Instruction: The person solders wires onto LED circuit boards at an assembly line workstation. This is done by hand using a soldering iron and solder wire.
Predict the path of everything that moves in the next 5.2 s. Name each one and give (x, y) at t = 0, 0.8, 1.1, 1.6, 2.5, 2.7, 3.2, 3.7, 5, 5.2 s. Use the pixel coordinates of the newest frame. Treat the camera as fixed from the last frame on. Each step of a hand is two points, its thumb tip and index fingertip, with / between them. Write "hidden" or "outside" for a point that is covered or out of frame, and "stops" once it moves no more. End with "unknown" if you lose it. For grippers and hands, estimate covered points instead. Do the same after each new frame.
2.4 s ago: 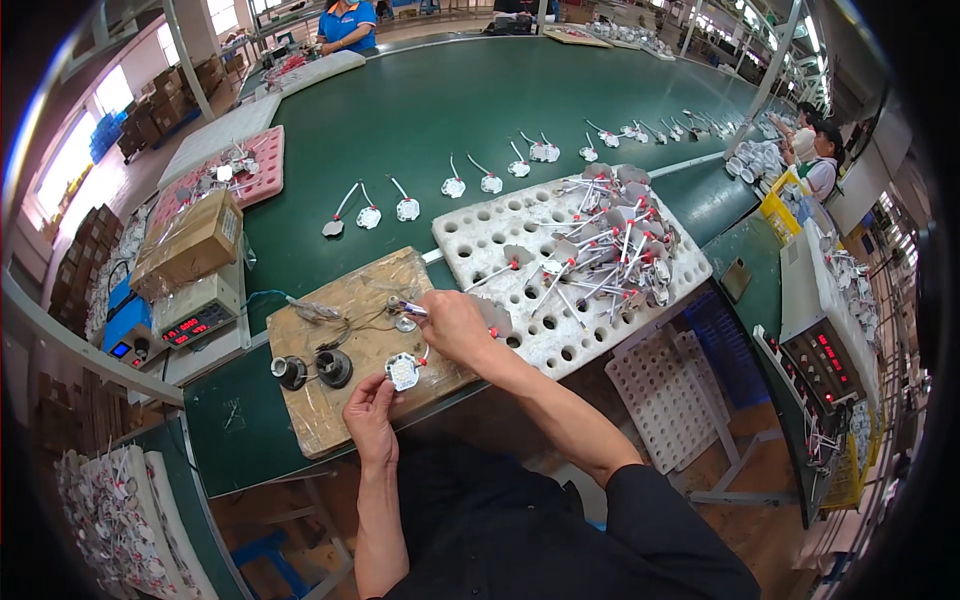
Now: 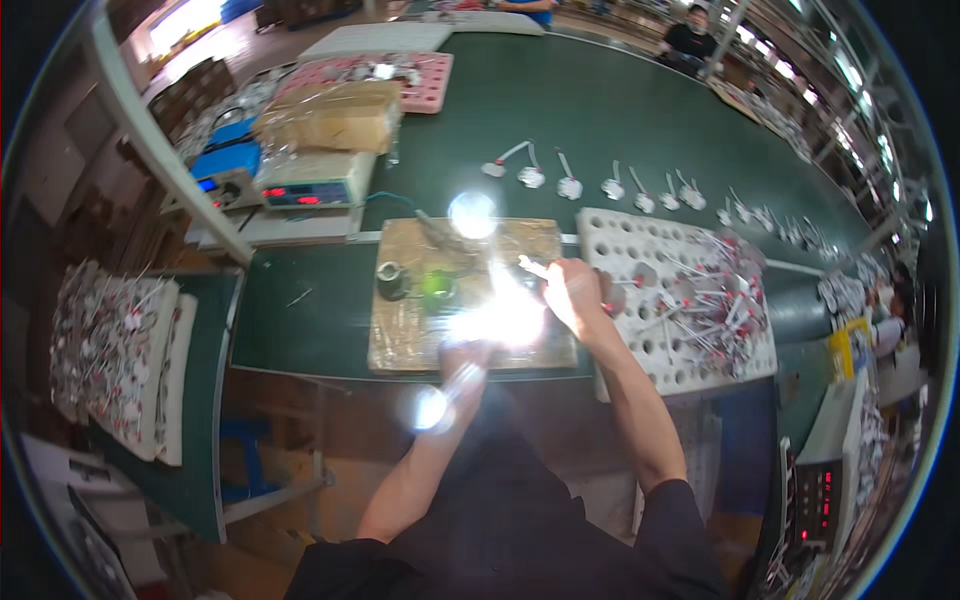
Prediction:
white LED board with wire: (507, 319) (524, 319) (516, 317) (502, 315) (527, 317) (527, 318) (518, 281) (513, 186) stops
bunch of wired LED boards: (597, 291) (605, 293) (601, 290) (595, 296) (610, 293) (611, 293) (596, 290) (606, 319) stops
left hand: (493, 340)/(492, 343) (502, 336)/(499, 324) (497, 345)/(494, 339) (486, 339)/(486, 343) (505, 331)/(508, 322) (506, 333)/(508, 323) (500, 294)/(498, 288) (571, 297)/(568, 282) (587, 346)/(586, 327) (571, 349)/(571, 335)
right hand: (551, 284)/(555, 282) (556, 285)/(560, 282) (552, 286)/(555, 287) (539, 285)/(538, 286) (558, 282)/(562, 285) (534, 271)/(557, 286) (573, 268)/(574, 289) (620, 273)/(596, 278) (618, 269)/(596, 269) (602, 273)/(591, 272)

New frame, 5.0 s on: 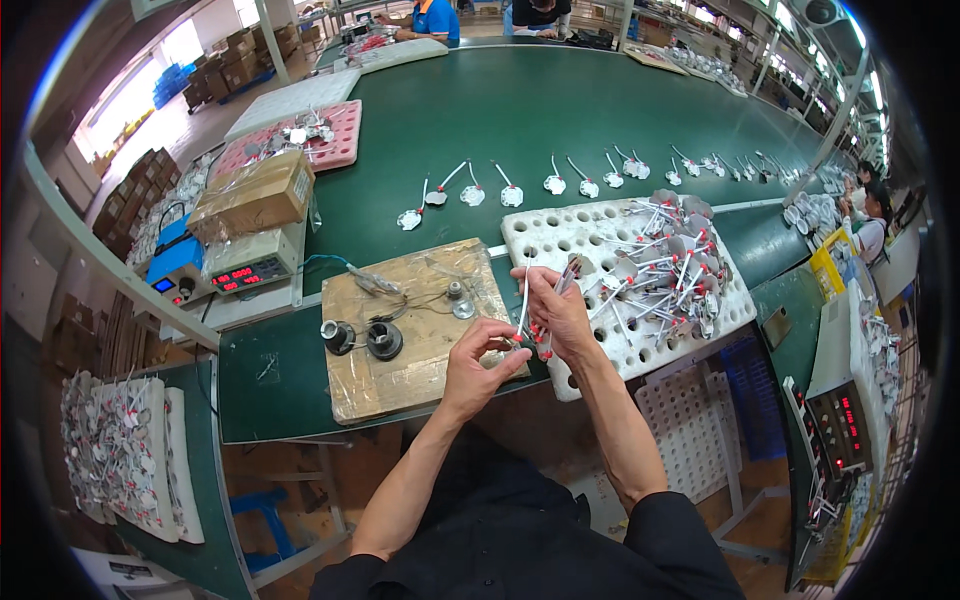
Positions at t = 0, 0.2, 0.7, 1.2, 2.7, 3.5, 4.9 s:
white LED board with wire: (510, 343) (509, 349) (512, 366) (510, 384) (499, 348) (455, 350) (446, 332)
bunch of wired LED boards: (549, 322) (545, 321) (537, 300) (520, 319) (537, 300) (509, 300) (488, 282)
left hand: (524, 352)/(519, 334) (510, 359)/(507, 346) (496, 364)/(494, 351) (468, 311)/(473, 312) (484, 374)/(476, 350) (449, 370)/(451, 359) (448, 366)/(446, 361)
right hand: (535, 269)/(516, 274) (522, 277)/(515, 278) (502, 297)/(504, 294) (487, 326)/(490, 328) (506, 289)/(510, 289) (488, 293)/(494, 288) (501, 287)/(503, 286)

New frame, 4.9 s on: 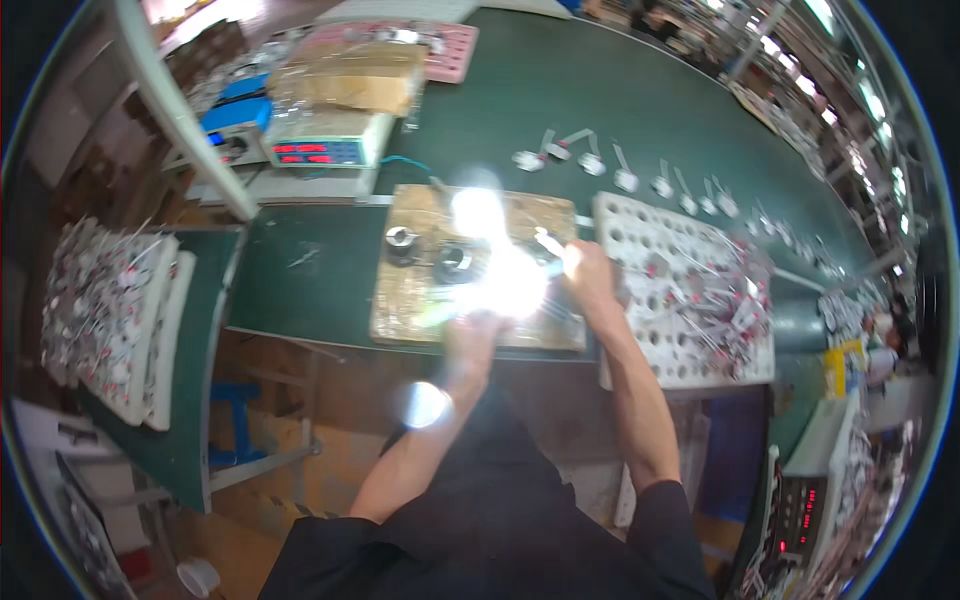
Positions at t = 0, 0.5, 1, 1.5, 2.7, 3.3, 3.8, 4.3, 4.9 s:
white LED board with wire: (511, 283) (517, 288) (519, 285) (515, 286) (516, 275) (536, 184) stops
white LED board with wire: hidden hidden hidden hidden hidden hidden (587, 342) (572, 337) (552, 347)
bunch of wired LED boards: (558, 250) (608, 271) (611, 269) (609, 269) (560, 256) (608, 313) (609, 308) (619, 315) (614, 307)
left hand: (502, 318)/(500, 312) (507, 306)/(504, 300) (507, 305)/(504, 300) (501, 301)/(503, 299) (505, 293)/(504, 288) (570, 277)/(569, 270) (584, 357)/(595, 331) (574, 359)/(567, 334) (551, 349)/(556, 342)
right hand: (569, 259)/(571, 260) (573, 256)/(575, 261) (563, 255)/(577, 262) (566, 257)/(572, 262) (553, 260)/(567, 267) (650, 263)/(619, 257) (650, 278)/(631, 269) (625, 272)/(609, 269) (605, 270)/(592, 273)

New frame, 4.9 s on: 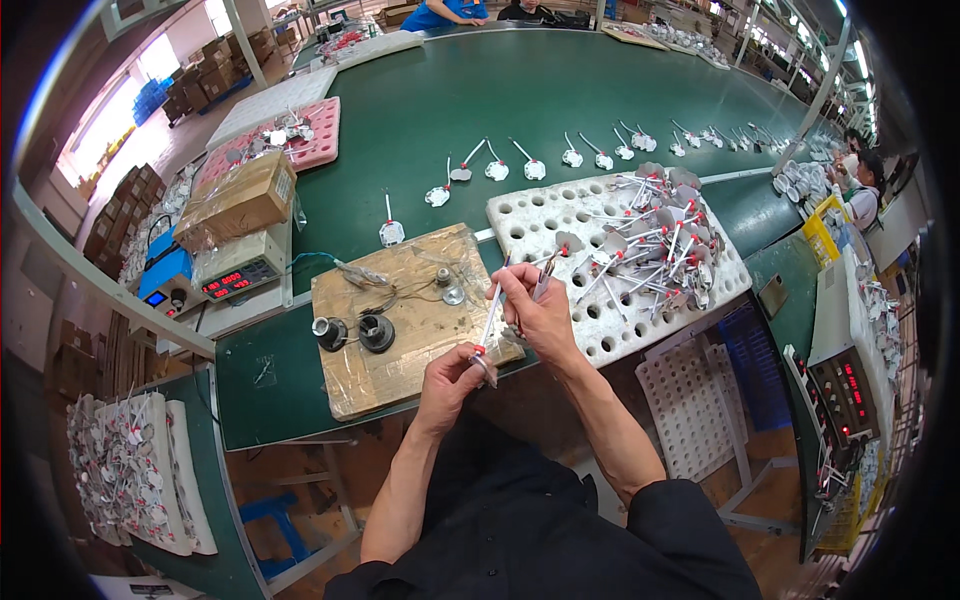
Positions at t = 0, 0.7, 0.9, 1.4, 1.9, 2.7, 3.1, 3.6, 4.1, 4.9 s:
white LED board with wire: (483, 367) (504, 373) (502, 385) (500, 388) (488, 386) (467, 358) (461, 352) (452, 339) (440, 332) (446, 331)
bunch of wired LED boards: (528, 304) (505, 313) (495, 323) (492, 327) (494, 319) (513, 285) (506, 281) (480, 274) (513, 272) (517, 272)
left hand: (482, 369)/(489, 360) (457, 325)/(457, 311) (452, 308)/(451, 298) (447, 315)/(448, 309) (456, 332)/(457, 324) (459, 371)/(451, 353) (441, 365)/(446, 357) (435, 353)/(434, 345) (433, 358)/(427, 353) (443, 359)/(437, 348)
right hand: (502, 274)/(494, 283) (477, 302)/(479, 303) (469, 320)/(473, 322) (466, 327)/(471, 329) (466, 318)/(471, 323) (488, 276)/(493, 277) (479, 277)/(493, 285) (468, 285)/(482, 285) (470, 281)/(476, 272) (477, 279)/(481, 275)

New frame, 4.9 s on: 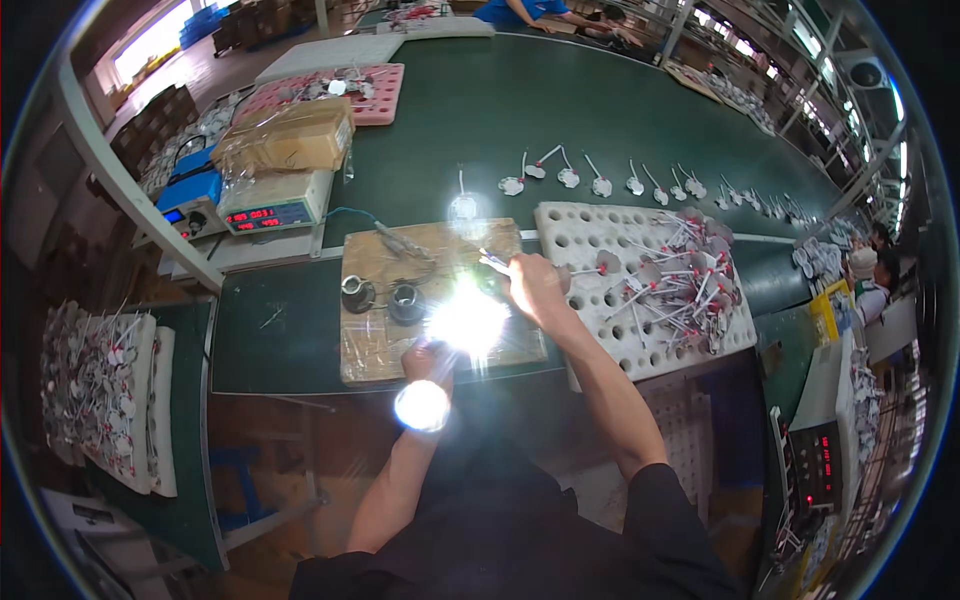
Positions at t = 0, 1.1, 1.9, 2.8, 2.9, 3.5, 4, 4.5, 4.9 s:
white LED board with wire: (471, 319) (484, 321) (490, 320) (486, 321) (485, 322) (451, 190) (477, 196) stops
bunch of wired LED boards: (552, 279) (559, 276) (564, 275) (561, 277) (560, 277) (571, 310) (581, 317) (577, 313) (570, 311)
left hand: (462, 346)/(458, 335) (470, 335)/(469, 332) (470, 336)/(472, 335) (469, 334)/(465, 335) (467, 334)/(464, 335) (438, 208)/(432, 204) (560, 350)/(568, 322) (561, 347)/(570, 330) (558, 349)/(559, 337)
right hand: (512, 276)/(517, 274) (520, 272)/(522, 274) (522, 273)/(527, 274) (508, 274)/(520, 277) (507, 274)/(515, 274) (576, 268)/(555, 272) (610, 268)/(576, 266) (612, 272)/(581, 269) (613, 266)/(573, 266)

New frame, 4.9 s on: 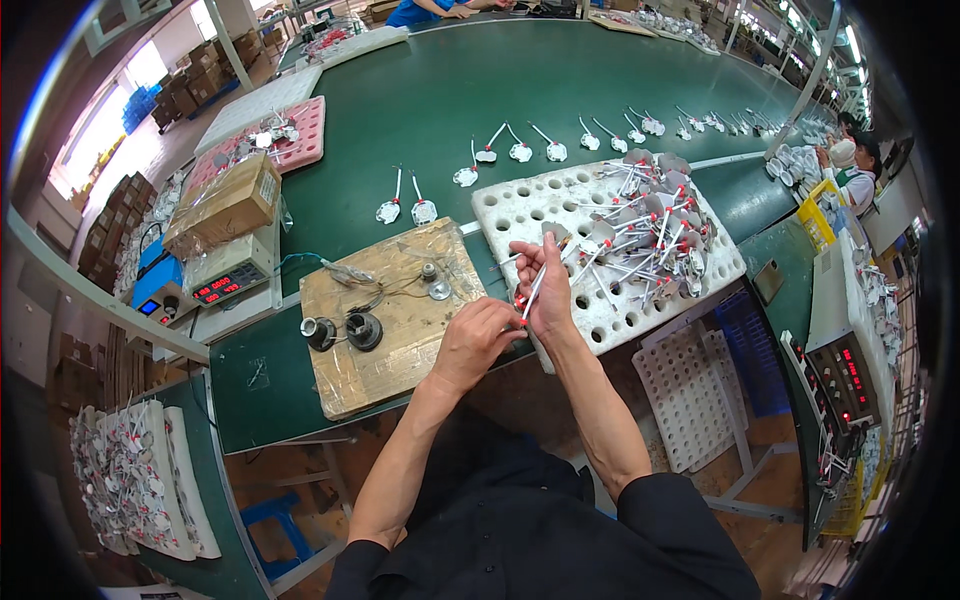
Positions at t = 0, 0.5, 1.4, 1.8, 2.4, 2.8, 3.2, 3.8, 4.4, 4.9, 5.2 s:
white LED board with wire: (518, 328) (498, 341) (489, 364) (499, 377) (492, 385) (476, 383) (460, 351) (442, 341) (434, 331) (452, 319) (453, 317)
bunch of wired LED boards: (523, 292) (526, 285) (516, 286) (490, 312) (488, 313) (489, 308) (508, 284) (492, 272) (512, 268) (525, 255) (527, 252)
left hand: (518, 336)/(514, 323) (497, 347)/(490, 339) (478, 351)/(479, 345) (445, 306)/(447, 302) (444, 313)/(443, 312) (440, 319)/(446, 313) (465, 366)/(455, 332) (423, 354)/(428, 346) (420, 345)/(419, 338) (436, 349)/(426, 342) (435, 345)/(429, 341)
right hand: (554, 236)/(515, 247) (491, 268)/(484, 278) (479, 283)/(483, 283) (460, 322)/(464, 318) (460, 322)/(465, 328) (458, 313)/(461, 321) (477, 262)/(478, 268) (469, 274)/(476, 273) (460, 280)/(470, 279) (478, 273)/(489, 266) (487, 263)/(491, 259)

